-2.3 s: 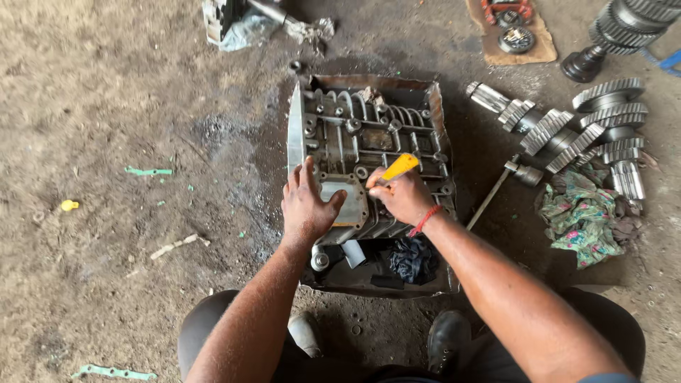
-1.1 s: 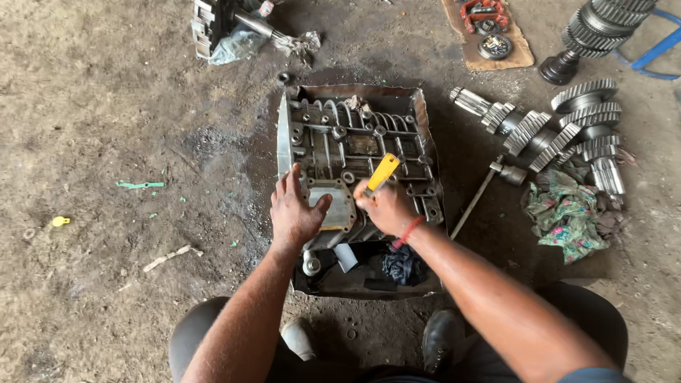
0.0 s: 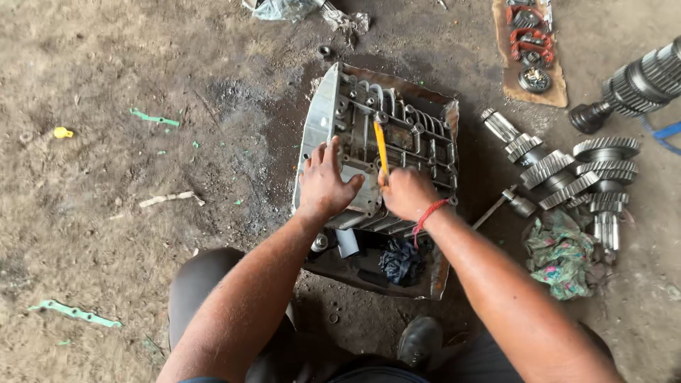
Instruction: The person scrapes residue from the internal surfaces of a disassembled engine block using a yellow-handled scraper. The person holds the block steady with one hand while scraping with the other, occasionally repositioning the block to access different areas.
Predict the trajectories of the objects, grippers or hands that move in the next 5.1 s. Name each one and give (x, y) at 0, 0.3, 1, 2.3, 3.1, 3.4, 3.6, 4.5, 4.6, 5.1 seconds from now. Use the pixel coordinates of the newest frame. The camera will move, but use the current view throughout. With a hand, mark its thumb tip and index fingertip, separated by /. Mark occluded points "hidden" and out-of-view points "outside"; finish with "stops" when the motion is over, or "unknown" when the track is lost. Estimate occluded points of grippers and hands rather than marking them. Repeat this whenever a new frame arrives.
yellow-handled scraper: (383, 157) (411, 201) (464, 206) (507, 224) (445, 217) (444, 204) (455, 194) (439, 238) (454, 229) (455, 208)
right hand: (382, 185)/(383, 185) (387, 200)/(388, 198) (418, 224)/(416, 218) (458, 229)/(456, 223) (418, 209)/(415, 208) (418, 208)/(415, 206) (420, 205)/(418, 203) (410, 229)/(409, 224) (413, 224)/(414, 219) (421, 208)/(419, 203)

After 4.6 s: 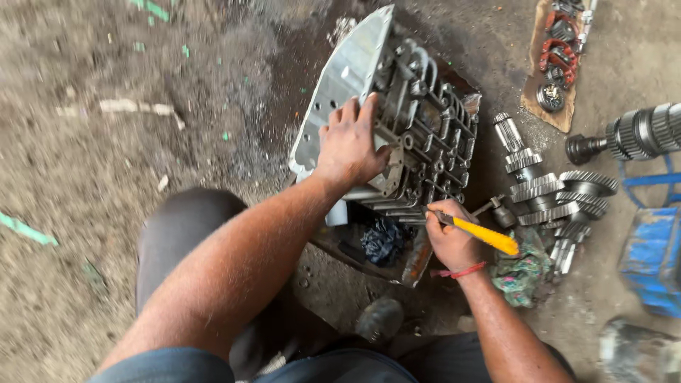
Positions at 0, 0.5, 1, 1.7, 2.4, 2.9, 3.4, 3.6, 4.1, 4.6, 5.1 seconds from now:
yellow-handled scraper: (472, 230) (472, 208) (461, 186) (439, 185) (431, 200) (456, 177) (456, 172) (471, 162) (441, 169) (458, 179) (468, 182)
left hand: (389, 151)/(371, 93) (396, 156)/(386, 97) (393, 156)/(386, 98) (390, 156)/(384, 99) (388, 158)/(383, 98) (388, 157)/(384, 97) (388, 158)/(385, 99) (387, 157)/(384, 99) (386, 158)/(384, 97) (386, 158)/(384, 97) (394, 155)/(370, 98)
right hand: (430, 214)/(434, 208) (439, 198)/(439, 193) (438, 193)/(434, 188) (424, 182)/(422, 181) (421, 184)/(415, 184) (428, 181)/(427, 179) (423, 187)/(421, 182) (429, 173)/(431, 167) (409, 177)/(410, 174) (418, 179)/(421, 178) (422, 184)/(424, 180)

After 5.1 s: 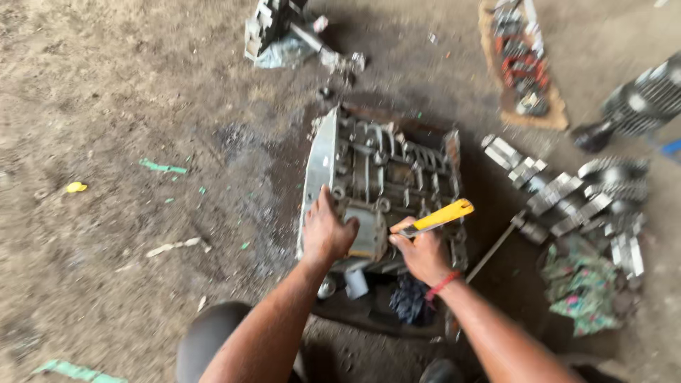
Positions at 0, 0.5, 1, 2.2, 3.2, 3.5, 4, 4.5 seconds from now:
yellow-handled scraper: (432, 221) (425, 202) (404, 219) (520, 204) (471, 212) (463, 214) stops
right hand: (393, 238)/(394, 234) (393, 229)/(393, 227) (382, 233)/(381, 231) (475, 223)/(468, 218) (445, 224)/(447, 224) (444, 222)/(445, 220) stops

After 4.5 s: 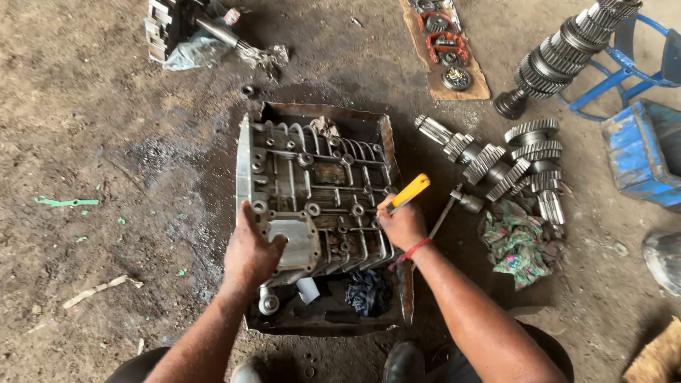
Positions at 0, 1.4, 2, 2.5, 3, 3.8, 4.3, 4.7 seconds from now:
yellow-handled scraper: (403, 198) (412, 202) (422, 205) (414, 200) (413, 199) (407, 206) (427, 201) (402, 183)
right hand: (386, 211)/(388, 209) (386, 214)/(388, 210) (387, 223)/(384, 220) (388, 216)/(385, 214) (383, 215)/(381, 213) (389, 215)/(386, 214) (391, 213)/(389, 210) (371, 206)/(371, 203)

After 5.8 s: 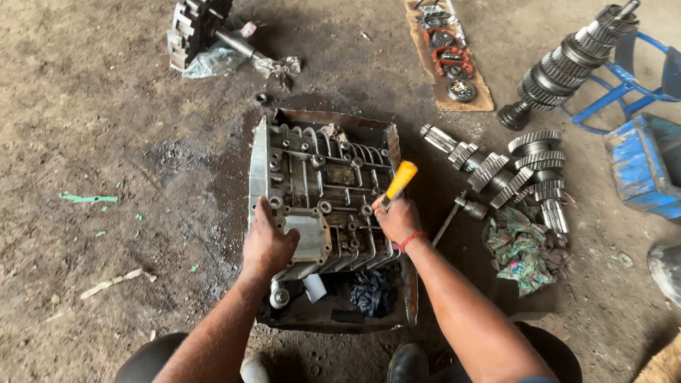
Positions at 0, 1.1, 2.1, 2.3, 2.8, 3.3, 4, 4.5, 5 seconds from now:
yellow-handled scraper: (395, 187) (397, 175) (400, 195) (402, 196) (402, 185) (405, 205) (421, 180) (481, 196) (475, 204)
left hand: (292, 236)/(254, 198) (295, 234)/(255, 196) (294, 232)/(255, 195) (294, 234)/(254, 197) (296, 236)/(257, 198) (282, 227)/(243, 189) (292, 233)/(254, 197) (292, 233)/(256, 200) (295, 226)/(262, 192)
right hand: (376, 211)/(373, 208) (380, 199)/(388, 205) (375, 214)/(375, 210) (375, 211)/(373, 208) (378, 208)/(379, 208) (370, 207)/(371, 205) (388, 206)/(388, 205) (443, 209)/(436, 211) (442, 223)/(438, 226)

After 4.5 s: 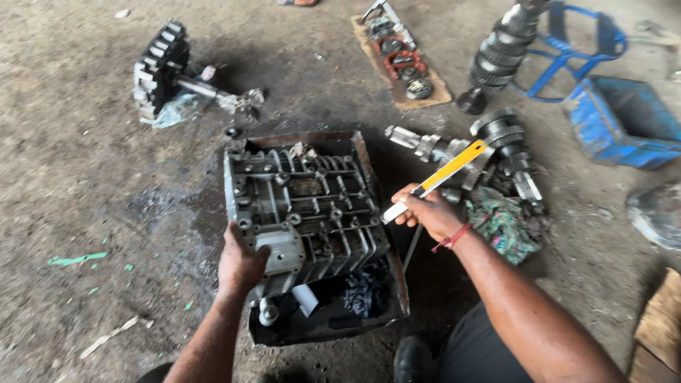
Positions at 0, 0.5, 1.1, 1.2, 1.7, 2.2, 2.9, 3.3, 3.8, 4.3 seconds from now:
yellow-handled scraper: (434, 182) (430, 190) (426, 222) (406, 248) (404, 233) (405, 240) (401, 277) (411, 288) (387, 284) (374, 296)
left hand: (268, 247)/(230, 222) (269, 240)/(233, 214) (272, 240)/(228, 209) (271, 240)/(227, 211) (274, 239)/(228, 210) (274, 240)/(229, 211) (279, 238)/(234, 208) stops
right hand: (404, 200)/(398, 203) (404, 213)/(402, 217) (410, 235)/(414, 239) (402, 258)/(407, 258) (381, 248)/(379, 252) (404, 262)/(408, 259) (387, 280)/(378, 273) (377, 261)/(384, 253) (374, 246)/(374, 238) (368, 243)/(372, 235)

